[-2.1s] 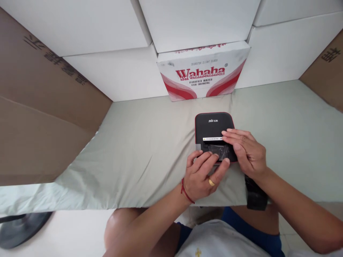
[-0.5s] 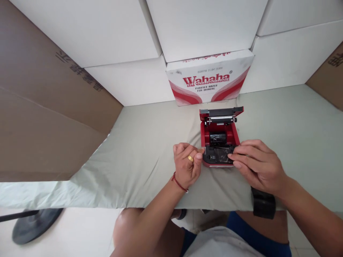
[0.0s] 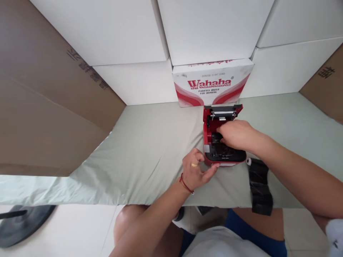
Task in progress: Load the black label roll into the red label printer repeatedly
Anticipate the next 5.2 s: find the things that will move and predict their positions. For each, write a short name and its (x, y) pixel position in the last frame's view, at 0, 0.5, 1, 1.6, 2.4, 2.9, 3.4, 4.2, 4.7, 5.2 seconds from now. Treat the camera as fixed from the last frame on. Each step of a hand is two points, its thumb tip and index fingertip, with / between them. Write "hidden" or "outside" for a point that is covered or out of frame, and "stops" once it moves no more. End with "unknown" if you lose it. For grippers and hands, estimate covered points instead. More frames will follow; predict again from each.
black label roll: (219, 138) (258, 126) (277, 148) stops
black label roll: (258, 164) (258, 164) (258, 164) (257, 182) (229, 136) (218, 134) stops
left hand: (218, 164)/(206, 162) (202, 153)/(197, 168) (202, 164)/(209, 159) (225, 187)/(231, 183) (229, 200)/(233, 181) (223, 173)/(230, 159) (225, 171)/(234, 160) (217, 165)/(219, 146) (204, 145)/(206, 132) (204, 146)/(199, 127)
right hand: (224, 138)/(221, 137) (250, 129)/(249, 125) (273, 148)/(268, 144) (256, 188)/(245, 178) (229, 139)/(223, 131) (220, 133)/(218, 132) (240, 100)/(237, 99) (240, 143)/(227, 140) (238, 150)/(227, 142) (238, 165)/(228, 155)

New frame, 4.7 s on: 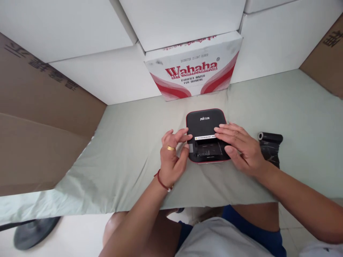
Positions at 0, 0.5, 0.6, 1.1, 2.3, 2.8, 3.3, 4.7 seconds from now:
black label roll: (271, 138) (271, 138) (271, 138) hidden hidden (270, 138) (265, 168) (203, 133)
black label roll: (205, 132) (205, 132) (205, 132) (205, 132) (259, 147) (233, 165) stops
left hand: (187, 145)/(187, 130) (190, 144)/(183, 122) (190, 144)/(182, 122) (193, 144)/(189, 128) (192, 145)/(188, 132) (192, 145)/(189, 134) (191, 145)/(189, 135) (211, 167)/(221, 155)
right hand: (225, 148)/(213, 139) (225, 165)/(212, 156) (225, 164)/(212, 157) (215, 130)/(213, 137) (253, 154)/(249, 141) (276, 135)/(275, 133) (254, 148)/(250, 135) (217, 92)/(215, 83)

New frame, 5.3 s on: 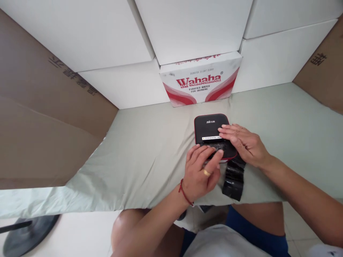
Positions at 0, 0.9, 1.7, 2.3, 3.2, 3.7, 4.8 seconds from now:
black label roll: hidden hidden (210, 135) (249, 126) (265, 151) stops
black label roll: (236, 163) (236, 163) (236, 163) (236, 163) (253, 139) (212, 132) hidden
left hand: (214, 165)/(223, 150) (198, 145)/(189, 126) (206, 159)/(194, 135) (213, 164)/(198, 136) (203, 157)/(191, 137) (212, 175)/(212, 155) (211, 165)/(218, 155)
right hand: (231, 139)/(217, 138) (239, 162)/(223, 156) (215, 133)/(213, 133) (244, 133)/(247, 129) (253, 148)/(250, 132) (214, 131)/(213, 129) (225, 134)/(216, 126)

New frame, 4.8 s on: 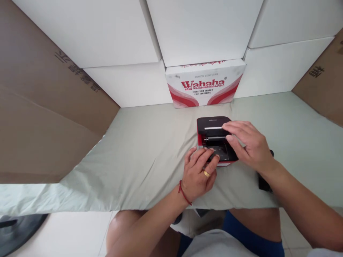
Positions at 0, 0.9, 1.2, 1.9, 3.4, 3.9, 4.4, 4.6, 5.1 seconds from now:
black label roll: (269, 155) (269, 155) (269, 155) (269, 155) hidden (263, 154) (280, 178) (223, 135) (214, 133)
black label roll: hidden hidden hidden (212, 137) hidden (243, 165) stops
left hand: (212, 167)/(220, 158) (199, 147)/(199, 132) (202, 146)/(189, 124) (202, 146)/(195, 134) (201, 146)/(196, 140) (202, 145)/(196, 141) (198, 145)/(194, 143) (198, 153)/(193, 143) (215, 166)/(221, 152)
right hand: (228, 137)/(220, 128) (231, 149)/(221, 145) (235, 166)/(221, 155) (219, 135)/(216, 141) unknown

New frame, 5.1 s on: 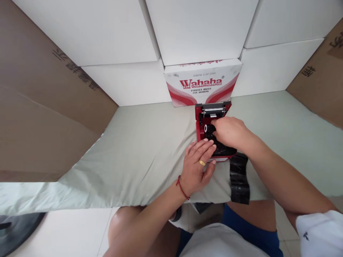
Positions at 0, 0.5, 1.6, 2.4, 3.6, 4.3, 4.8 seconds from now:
left hand: (213, 161)/(219, 147) (216, 160)/(223, 146) (216, 161)/(224, 150) (214, 160)/(224, 149) (198, 149)/(191, 128) (197, 145)/(193, 141) (207, 158)/(196, 142)
right hand: (217, 132)/(214, 130) (211, 132)/(210, 132) (231, 134)/(218, 136) (226, 142)/(217, 138) (230, 158)/(219, 154) (217, 132)/(217, 138) (215, 134)/(211, 129)

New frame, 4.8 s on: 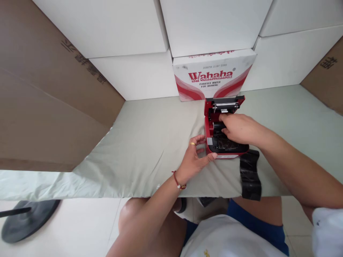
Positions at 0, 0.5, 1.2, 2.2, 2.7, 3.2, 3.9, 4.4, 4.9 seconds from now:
black label roll: (221, 128) (280, 142) (280, 146) stops
black label roll: (250, 155) (250, 155) hidden (219, 129) (222, 129) stops
left hand: (218, 153)/(205, 137) (217, 152)/(206, 139) (204, 146)/(198, 139) (225, 167)/(231, 150) (222, 162)/(235, 149) (223, 162)/(233, 150) (209, 138)/(207, 128) (209, 138)/(195, 117) (208, 137)/(195, 118)
right hand: (224, 129)/(220, 125) (275, 144)/(276, 142) unknown

